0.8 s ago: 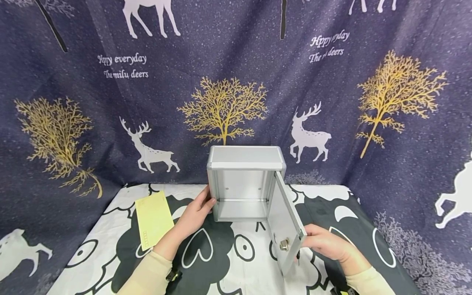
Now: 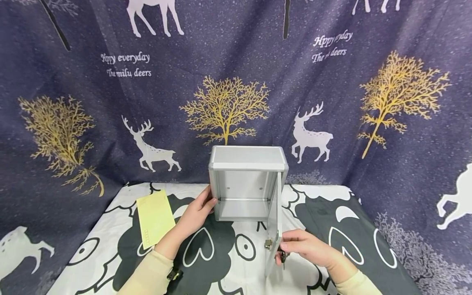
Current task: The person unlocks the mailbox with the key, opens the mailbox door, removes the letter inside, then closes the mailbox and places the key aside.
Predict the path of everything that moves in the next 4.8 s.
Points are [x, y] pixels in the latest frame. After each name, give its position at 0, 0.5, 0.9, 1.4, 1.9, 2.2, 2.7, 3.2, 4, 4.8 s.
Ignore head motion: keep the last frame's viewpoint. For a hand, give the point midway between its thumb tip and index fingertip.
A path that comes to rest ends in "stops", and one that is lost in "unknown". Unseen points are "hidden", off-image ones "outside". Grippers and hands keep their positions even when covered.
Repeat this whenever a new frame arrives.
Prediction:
gray mailbox door with red characters: [274, 225] [266, 223] [260, 217] [254, 212] [251, 207] [249, 204] [248, 201] [246, 198] [247, 195] [247, 194]
bunch of black-headed keys: [283, 256] [268, 253] [258, 249] [246, 242] [239, 235] [235, 231] [231, 224] [228, 218] [227, 213] [227, 210]
right hand: [279, 251] [265, 251] [255, 247] [243, 239] [234, 231] [230, 227] [226, 220] [224, 213] [223, 207] [223, 205]

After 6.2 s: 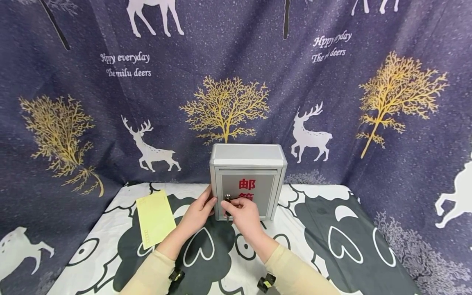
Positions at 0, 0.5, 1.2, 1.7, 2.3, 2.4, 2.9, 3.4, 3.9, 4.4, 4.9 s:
bunch of black-headed keys: [228, 207] [230, 204] [229, 202] [229, 202] [224, 215] [224, 217] [228, 236] [235, 248] [240, 256] [243, 254] [242, 251]
right hand: [223, 204] [224, 205] [226, 206] [226, 206] [221, 214] [220, 217] [221, 230] [229, 244] [235, 253] [242, 250] [243, 251]

